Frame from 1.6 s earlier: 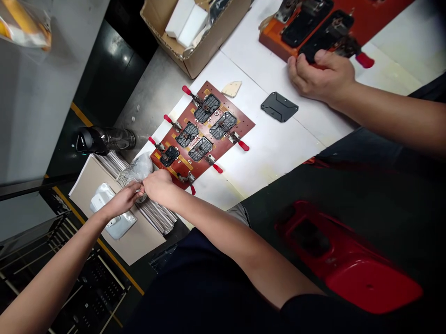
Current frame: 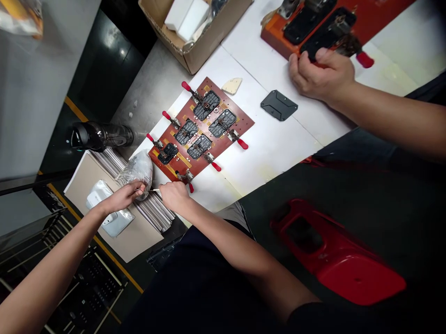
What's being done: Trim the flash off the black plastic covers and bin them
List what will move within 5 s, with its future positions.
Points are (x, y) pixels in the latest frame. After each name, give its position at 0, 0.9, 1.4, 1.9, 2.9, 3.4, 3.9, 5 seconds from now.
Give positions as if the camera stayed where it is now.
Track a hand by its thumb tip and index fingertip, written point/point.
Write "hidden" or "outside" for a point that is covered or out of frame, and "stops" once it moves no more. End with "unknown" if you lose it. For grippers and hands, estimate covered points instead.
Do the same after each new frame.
clear plastic bag of small parts: (138, 173) (145, 174) (143, 174) (142, 173) (143, 179) (137, 184) (147, 180) (125, 188)
slim metal craft knife: (155, 190) (243, 172) (235, 176) stops
left hand: (144, 190)/(141, 195) (160, 194)/(161, 191) (154, 193)/(156, 194) (151, 195)/(152, 199) (160, 202)/(159, 197) (163, 198)/(166, 198) (162, 195)/(166, 194) unknown
right hand: (166, 194)/(163, 194) (240, 184)/(253, 172) (159, 189)/(161, 190) (155, 191)/(159, 191) (162, 195)/(167, 198) (145, 183)/(156, 182) (145, 173)/(150, 168) (151, 195)/(157, 186)

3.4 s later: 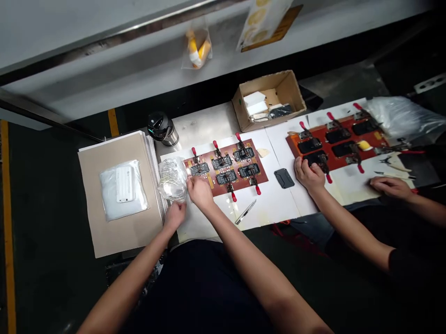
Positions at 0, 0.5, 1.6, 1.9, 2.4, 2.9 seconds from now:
right hand: (188, 182)/(191, 185) (177, 173)/(181, 171) (192, 193)/(196, 190) (173, 180)/(171, 173) (172, 169)/(169, 165) (177, 197)/(179, 191)

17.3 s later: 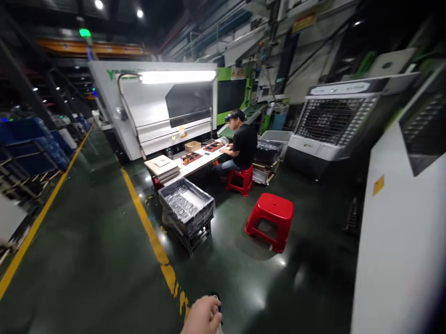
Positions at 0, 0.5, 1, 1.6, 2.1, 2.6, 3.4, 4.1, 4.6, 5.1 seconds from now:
strip of clear tape: hidden hidden hidden hidden (195, 155) (190, 159) (182, 164) (182, 166) (182, 167) (182, 162)

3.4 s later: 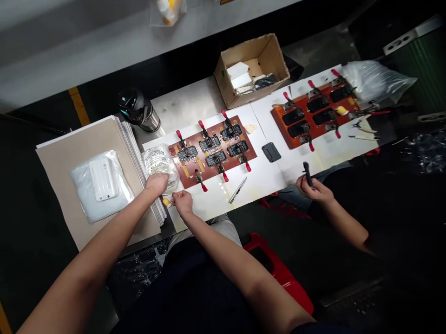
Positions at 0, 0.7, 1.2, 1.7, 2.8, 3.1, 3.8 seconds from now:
left hand: (169, 184)/(166, 180) (171, 184)/(166, 181) (170, 187)/(168, 181) (167, 191)/(168, 188) (167, 196)/(172, 186) (168, 201)/(172, 190) (174, 187)/(172, 182)

